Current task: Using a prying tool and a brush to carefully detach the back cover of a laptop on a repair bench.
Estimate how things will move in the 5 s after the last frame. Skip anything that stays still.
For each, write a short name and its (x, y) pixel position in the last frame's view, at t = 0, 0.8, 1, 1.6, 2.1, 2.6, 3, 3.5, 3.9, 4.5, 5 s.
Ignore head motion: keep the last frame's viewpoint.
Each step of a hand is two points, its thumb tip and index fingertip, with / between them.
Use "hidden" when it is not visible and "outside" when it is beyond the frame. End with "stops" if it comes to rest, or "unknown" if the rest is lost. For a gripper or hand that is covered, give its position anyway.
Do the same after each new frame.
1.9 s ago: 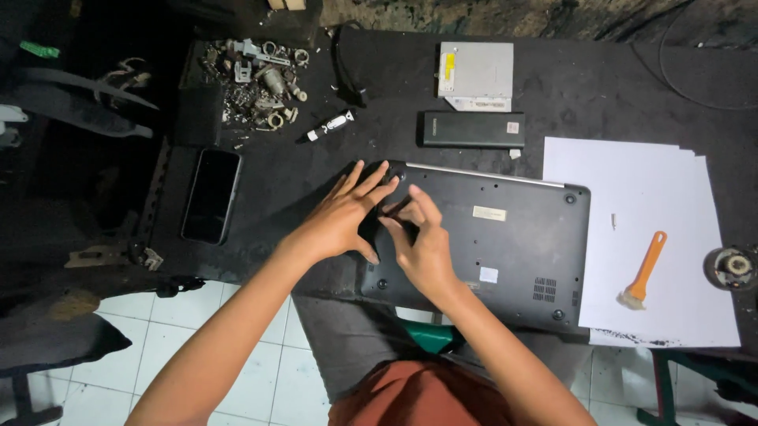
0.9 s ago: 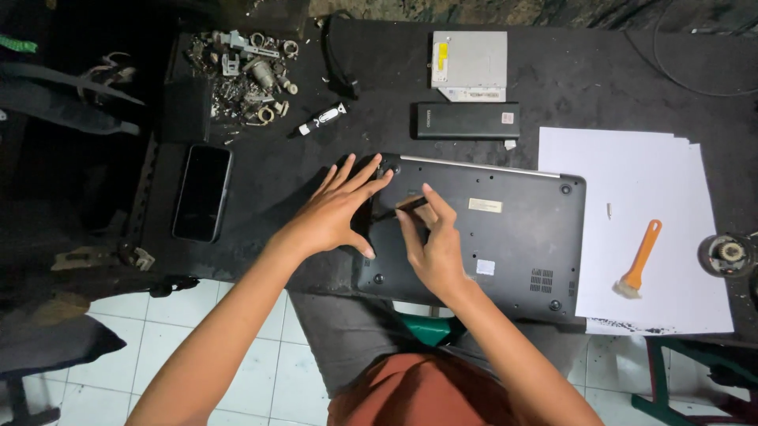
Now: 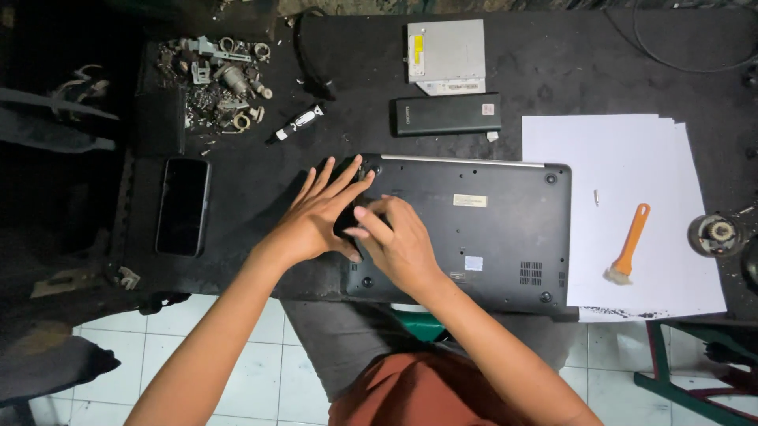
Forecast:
thin black screwdriver: (365, 220) (398, 235) (503, 233) (480, 258) (480, 263) (481, 257) (482, 257) (617, 300) (630, 285) (604, 262) (604, 264)
left hand: (358, 263)/(372, 182) (355, 266)/(370, 180) (354, 267)/(372, 179) (356, 269)/(367, 186) (354, 267)/(369, 181) (354, 268)/(369, 181) (355, 264)/(371, 180) (414, 246)/(411, 194) (428, 242)/(421, 199) stops
right hand: (358, 226)/(354, 205) (380, 235)/(386, 224) (469, 242)/(539, 220) (469, 260)/(490, 245) (463, 262)/(488, 264) (469, 263)/(490, 259) (465, 263)/(497, 255) (572, 291)/(675, 298) (589, 276)/(680, 284) (578, 263)/(645, 254) (580, 262)/(645, 256)

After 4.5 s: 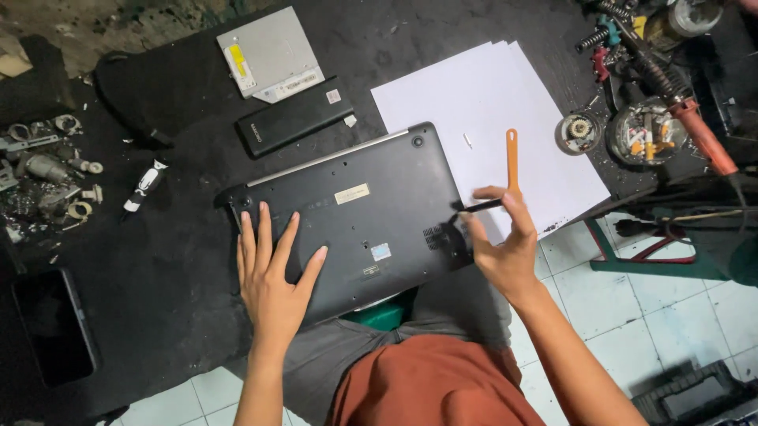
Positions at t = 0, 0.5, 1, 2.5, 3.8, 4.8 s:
thin black screwdriver: (481, 206) (482, 207) (491, 208) (497, 251) (437, 272) (437, 270)
right hand: (465, 213)/(504, 188) (467, 211)/(506, 189) (476, 219)/(524, 196) (483, 258)/(520, 245) (426, 278)/(440, 272) (427, 277)/(451, 264)

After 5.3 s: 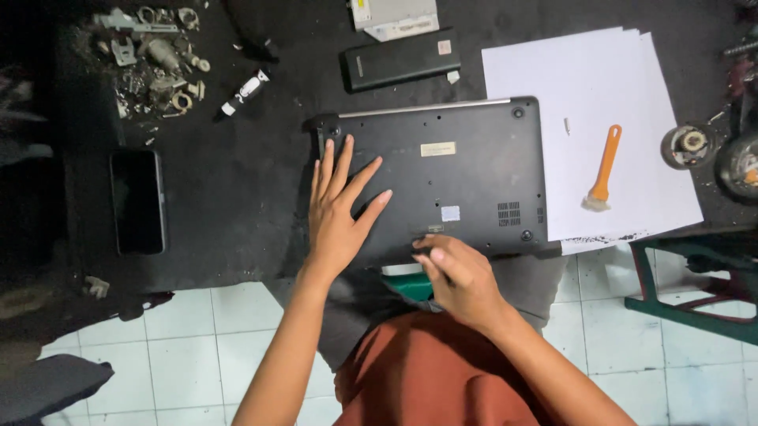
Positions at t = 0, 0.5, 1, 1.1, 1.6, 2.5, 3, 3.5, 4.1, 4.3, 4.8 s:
thin black screwdriver: (426, 251) (422, 257) (421, 253) (422, 258) (363, 247) (338, 262) (300, 286) (319, 181) (310, 196) (353, 177) (562, 188)
left hand: (390, 196)/(381, 161) (328, 241)/(332, 139) (325, 242)/(332, 139) (325, 242)/(333, 139) (327, 242)/(333, 138) (326, 241)/(332, 137) (326, 242)/(332, 137) (324, 242)/(331, 138) (328, 237)/(334, 147) (326, 242)/(332, 139) (346, 194)/(325, 184)
right hand: (415, 256)/(424, 244) (415, 260)/(420, 252) (417, 260)/(416, 257) (419, 260)/(420, 254) (356, 260)/(378, 226) (341, 266)/(322, 272) (321, 271)/(309, 276) (323, 192)/(324, 152) (328, 197)/(291, 189) (341, 194)/(367, 153) (536, 193)/(559, 171)

